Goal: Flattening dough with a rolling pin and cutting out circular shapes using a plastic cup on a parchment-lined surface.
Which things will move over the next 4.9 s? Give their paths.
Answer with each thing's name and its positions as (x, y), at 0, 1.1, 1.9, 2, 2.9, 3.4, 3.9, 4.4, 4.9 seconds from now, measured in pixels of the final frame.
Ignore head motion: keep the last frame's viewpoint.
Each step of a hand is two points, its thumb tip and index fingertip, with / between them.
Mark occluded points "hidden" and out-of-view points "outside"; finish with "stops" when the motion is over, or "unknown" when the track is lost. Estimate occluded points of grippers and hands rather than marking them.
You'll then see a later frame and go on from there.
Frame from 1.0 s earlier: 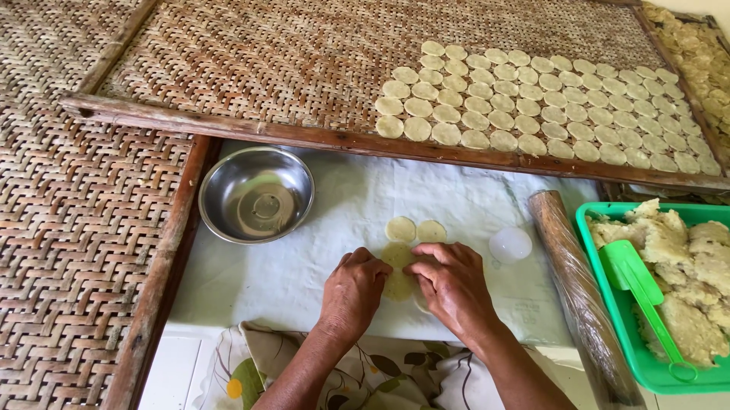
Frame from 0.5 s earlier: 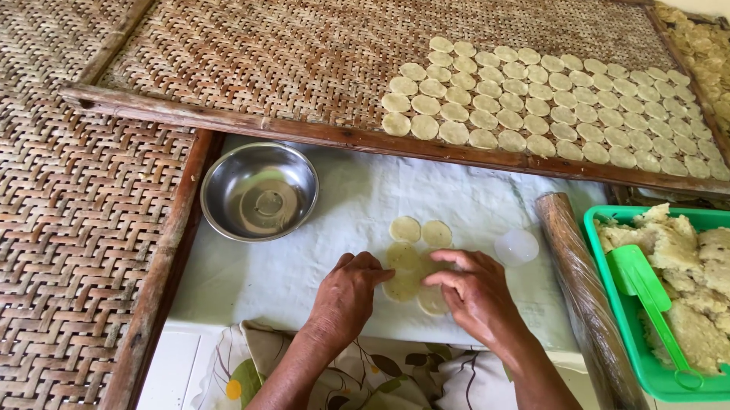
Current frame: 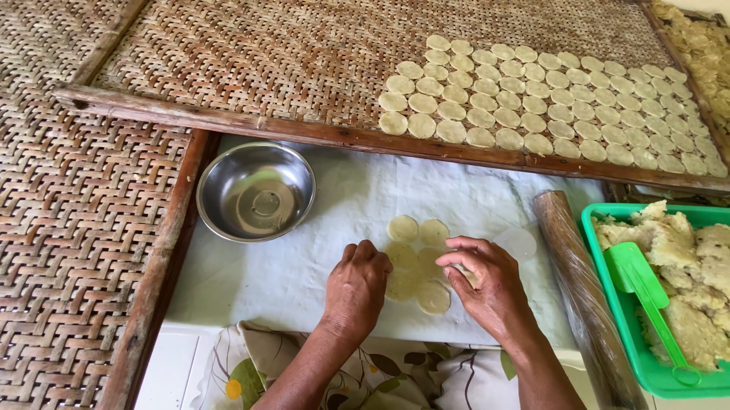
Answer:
small clump of dough scraps: (468, 276) hidden hidden hidden (457, 269) (453, 274) (463, 274) (486, 253) (492, 262)
left hand: (379, 273)/(382, 272) (271, 214)/(278, 195) (286, 217)/(286, 194) (288, 218)/(287, 193) (297, 218)/(299, 194) (296, 217)/(300, 193) (297, 220)/(302, 196) (299, 218)/(305, 197) (378, 257)/(366, 254)
right hand: (449, 273)/(444, 264) (439, 289)/(416, 276) (427, 292)/(428, 284) (427, 298)/(432, 291) (462, 253)/(452, 235) (448, 258)/(448, 251) (468, 280)/(459, 262) (496, 263)/(486, 249) (449, 249)/(443, 231)

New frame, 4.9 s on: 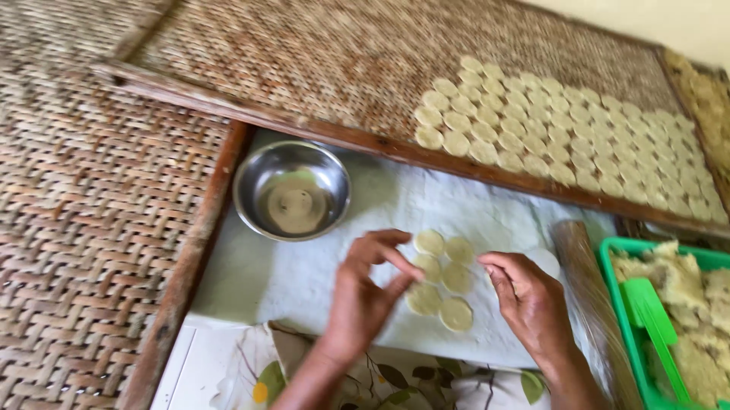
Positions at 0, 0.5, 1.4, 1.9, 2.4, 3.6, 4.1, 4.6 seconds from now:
small clump of dough scraps: (516, 287) (521, 297) (521, 297) (521, 297) (521, 297) (519, 266) stops
left hand: (422, 276)/(412, 271) (450, 359)/(467, 330) (439, 370)/(414, 318) (599, 361)/(541, 274) (482, 215)/(456, 161) (432, 205)/(433, 175) (432, 211)/(438, 179) (434, 214)/(441, 181)
right hand: (484, 272)/(481, 254) (341, 242)/(322, 231) (520, 290)/(457, 254) (548, 316)/(479, 291) (549, 275)/(537, 263) (523, 290)/(530, 287) (488, 312)/(485, 306) (463, 311)/(469, 285)

